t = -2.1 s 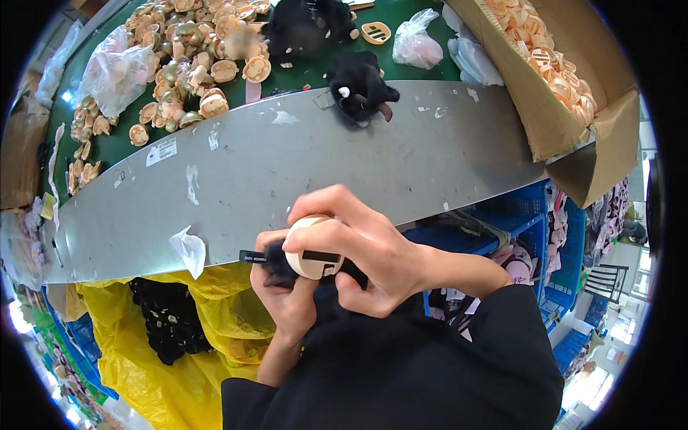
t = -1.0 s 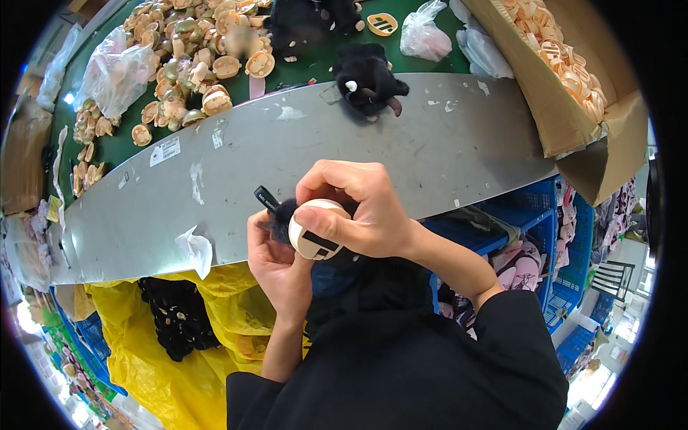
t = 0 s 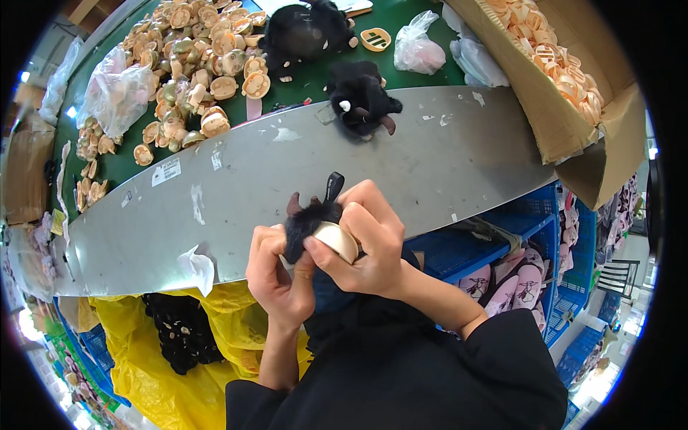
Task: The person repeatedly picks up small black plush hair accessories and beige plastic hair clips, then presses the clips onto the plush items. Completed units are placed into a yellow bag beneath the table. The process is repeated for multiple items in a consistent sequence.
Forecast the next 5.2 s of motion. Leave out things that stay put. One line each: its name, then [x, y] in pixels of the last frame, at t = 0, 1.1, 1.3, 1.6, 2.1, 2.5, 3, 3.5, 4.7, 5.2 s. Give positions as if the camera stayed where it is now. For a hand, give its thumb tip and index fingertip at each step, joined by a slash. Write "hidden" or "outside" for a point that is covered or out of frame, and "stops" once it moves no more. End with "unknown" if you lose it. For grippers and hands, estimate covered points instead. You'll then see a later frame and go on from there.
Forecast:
black horned plush toy: [308, 226] [331, 203] [322, 202] [298, 199] [298, 223] [135, 366] hidden hidden hidden hidden
black horned plush toy: [360, 99] [360, 99] [360, 99] [360, 99] [360, 99] [360, 99] [360, 99] [356, 102] [330, 259] [325, 259]
gold and beige plastic doll face: [214, 121] [214, 121] [214, 121] [214, 121] [214, 121] [208, 127] [352, 118] [462, 220] [392, 231] [385, 231]
left hand: [316, 247]/[297, 249] [343, 219]/[333, 209] [347, 215]/[334, 206] [341, 206]/[327, 203] [311, 236]/[296, 246] [164, 407]/[156, 401] [220, 265]/[209, 258] [348, 127]/[345, 105] [269, 248]/[302, 220] [311, 273]/[300, 227]
right hand: [311, 233]/[351, 234] [351, 159]/[344, 186] [360, 149]/[358, 177] [359, 136]/[354, 161] [312, 206]/[301, 182] [212, 122]/[210, 105] [343, 131]/[338, 95] [456, 217]/[454, 209] [356, 220]/[359, 234] [349, 221]/[352, 232]

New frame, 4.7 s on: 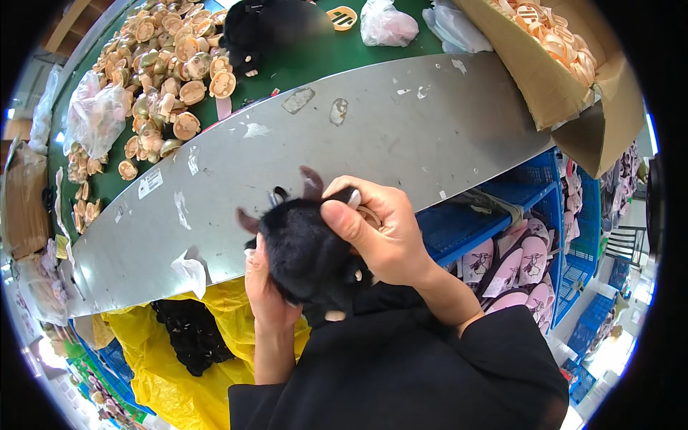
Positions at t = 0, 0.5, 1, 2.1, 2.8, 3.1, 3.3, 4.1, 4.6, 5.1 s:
black horned plush toy: [306, 253] [302, 253] [317, 266] [288, 259] [313, 251] [323, 255] [327, 245] [326, 240] [315, 218] [323, 243]
gold and beige plastic doll face: [368, 218] [361, 219] [358, 222] [337, 256] [352, 228] [342, 208] [344, 198] [359, 232] [356, 236] [354, 240]
left hand: [248, 247]/[280, 214] [290, 268]/[280, 221] [319, 289]/[293, 239] [291, 255]/[283, 237] [310, 252]/[309, 239] [292, 272]/[314, 231] [334, 273]/[337, 231] [329, 232]/[316, 221] [335, 218]/[314, 217] [335, 245]/[323, 228]
right hand: [325, 211]/[333, 225] [319, 213]/[326, 223] [320, 212]/[326, 218] [308, 251]/[312, 233] [319, 245]/[338, 219] [319, 222]/[321, 208] [330, 201]/[326, 198] [345, 230]/[349, 197] [331, 188]/[331, 170] [371, 247]/[319, 225]

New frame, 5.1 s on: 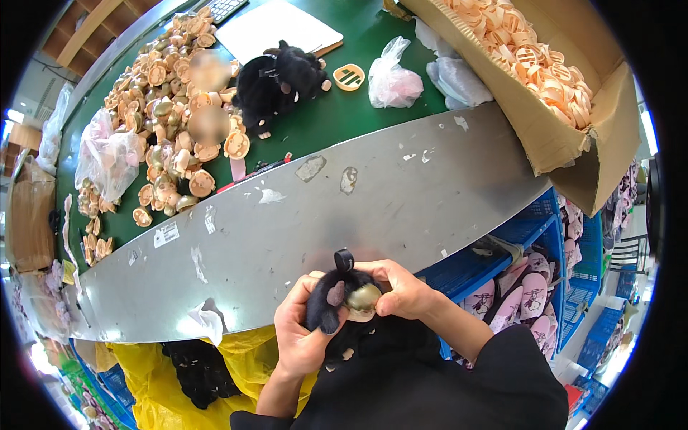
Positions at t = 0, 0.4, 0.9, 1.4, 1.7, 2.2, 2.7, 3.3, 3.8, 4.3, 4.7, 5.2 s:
black horned plush toy: [335, 309] [349, 346] [348, 361] [320, 312] [306, 315] [341, 299] [339, 349] [358, 325] [302, 298] [299, 292] [304, 326] [281, 336]
beige slotted plastic clip: [348, 76] [348, 76] [348, 76] [348, 76] [348, 76] [348, 76] [348, 76] [348, 76] [345, 78] [340, 200] [308, 323] [299, 317]
left hand: [346, 309]/[335, 294] [337, 346]/[331, 332] [346, 381]/[318, 358] [324, 321]/[303, 317] [312, 315]/[296, 307] [334, 319]/[318, 314] [338, 351]/[318, 354] [363, 345]/[341, 300] [300, 301]/[281, 279] [300, 290]/[284, 277] [334, 313]/[324, 299] [315, 315]/[278, 306]
right hand: [378, 312]/[330, 287] [356, 358]/[364, 339] [346, 391]/[352, 360] [329, 310]/[334, 300] [309, 351]/[324, 318] [346, 306]/[334, 264] [354, 378]/[305, 324] [360, 311]/[348, 326] [344, 90]/[355, 78] [319, 154]/[331, 177] [276, 283]/[301, 277] [274, 322]/[294, 321]

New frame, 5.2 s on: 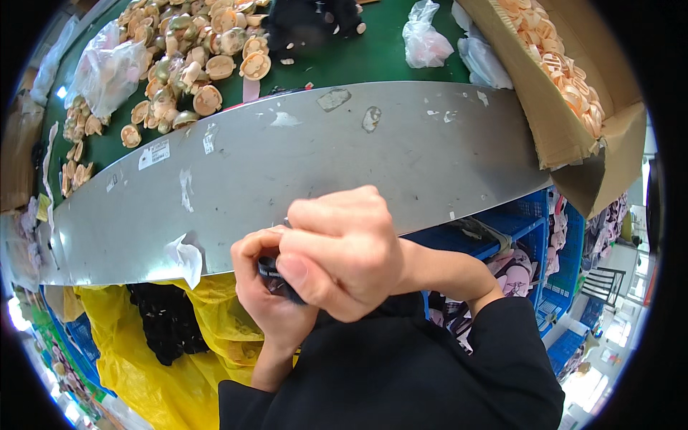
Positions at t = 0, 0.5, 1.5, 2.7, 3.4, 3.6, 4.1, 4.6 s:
black horned plush toy: [277, 277] [272, 223] [310, 208] hidden hidden hidden hidden hidden
beige slotted plastic clip: [305, 252] [294, 247] [324, 211] hidden hidden hidden hidden hidden
black horned plush toy: [340, 15] [340, 15] [340, 15] [340, 15] [341, 10] [329, 54] [315, 232] [328, 264]
gold and beige plastic doll face: [255, 66] [255, 66] [255, 66] [256, 67] [365, 11] [381, 40] [376, 225] [385, 235]
left hand: [320, 255]/[279, 239] [270, 227]/[267, 219] [316, 218]/[309, 223] [152, 334]/[144, 330] [254, 226]/[247, 223] [291, 238]/[263, 210] [302, 241]/[291, 203] [279, 251]/[303, 217]
right hand: [285, 247]/[305, 253] [282, 256]/[312, 231] [334, 202]/[322, 191] [254, 67]/[272, 54] [342, 14]/[353, 17] [350, 50]/[351, 54] [325, 228]/[327, 210] [338, 234]/[338, 239]

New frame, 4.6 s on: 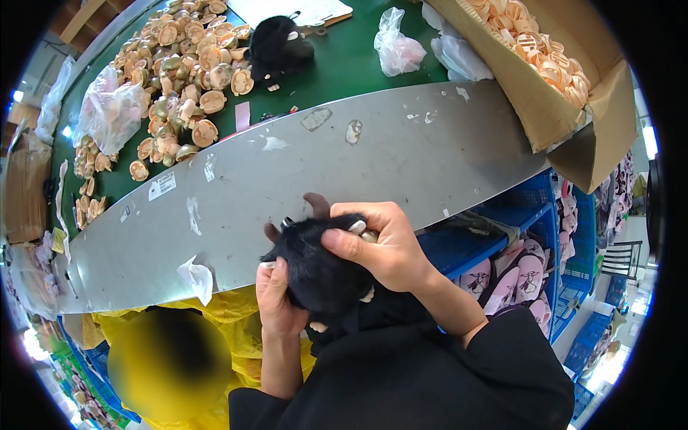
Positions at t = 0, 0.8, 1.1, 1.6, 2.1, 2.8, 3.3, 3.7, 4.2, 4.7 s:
black horned plush toy: [323, 269] [320, 277] [320, 266] [322, 269] [328, 278] [297, 263] [295, 266] [301, 265] [314, 273] [343, 274]
gold and beige plastic doll face: [368, 235] [361, 236] [372, 222] [373, 229] [367, 235] [381, 245] [353, 250] [335, 244] [344, 257] [368, 230]
left hand: [277, 261]/[299, 229] [283, 273]/[301, 237] [292, 284]/[281, 217] [304, 267]/[302, 234] [315, 291]/[312, 247] [305, 254]/[291, 240] [307, 259]/[295, 245] [308, 261]/[302, 253] [323, 267]/[324, 256] [337, 292]/[342, 254]
right hand: [325, 239]/[329, 244] [320, 242]/[320, 247] [331, 222]/[324, 233] [329, 230]/[328, 241] [322, 239]/[333, 248] [360, 254]/[352, 240] [335, 261]/[329, 242] [328, 245]/[328, 221] [324, 271]/[326, 241] [351, 233]/[337, 226]

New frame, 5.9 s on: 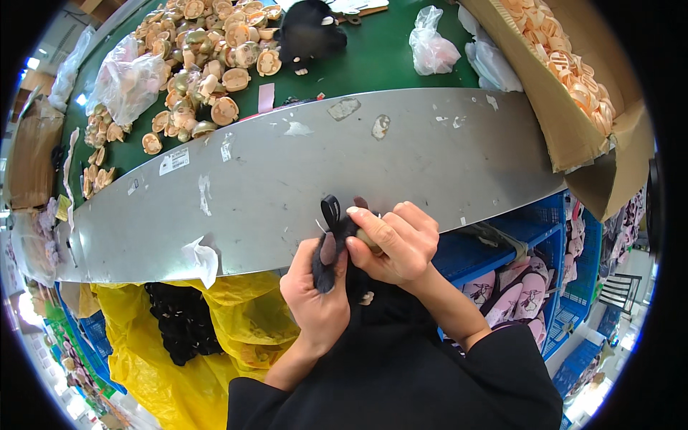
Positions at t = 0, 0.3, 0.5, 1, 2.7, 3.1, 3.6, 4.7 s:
black horned plush toy: [337, 258] [333, 238] [336, 234] [344, 256] [353, 331] [354, 303] [351, 259] [344, 275]
gold and beige plastic doll face: [369, 240] [356, 229] [363, 229] [373, 247] hidden hidden hidden hidden
left hand: [344, 247]/[336, 244] [341, 236]/[332, 229] [350, 232]/[336, 218] [359, 254]/[337, 240] [355, 341]/[335, 321] [357, 303]/[330, 307] [355, 278]/[337, 267] [341, 280]/[330, 287]
right hand: [349, 232]/[356, 207] [358, 217]/[355, 199] [372, 212]/[363, 202] [379, 241]/[374, 213] [376, 334]/[377, 326] [358, 306]/[374, 293] [334, 295]/[367, 239] [351, 297]/[321, 247]

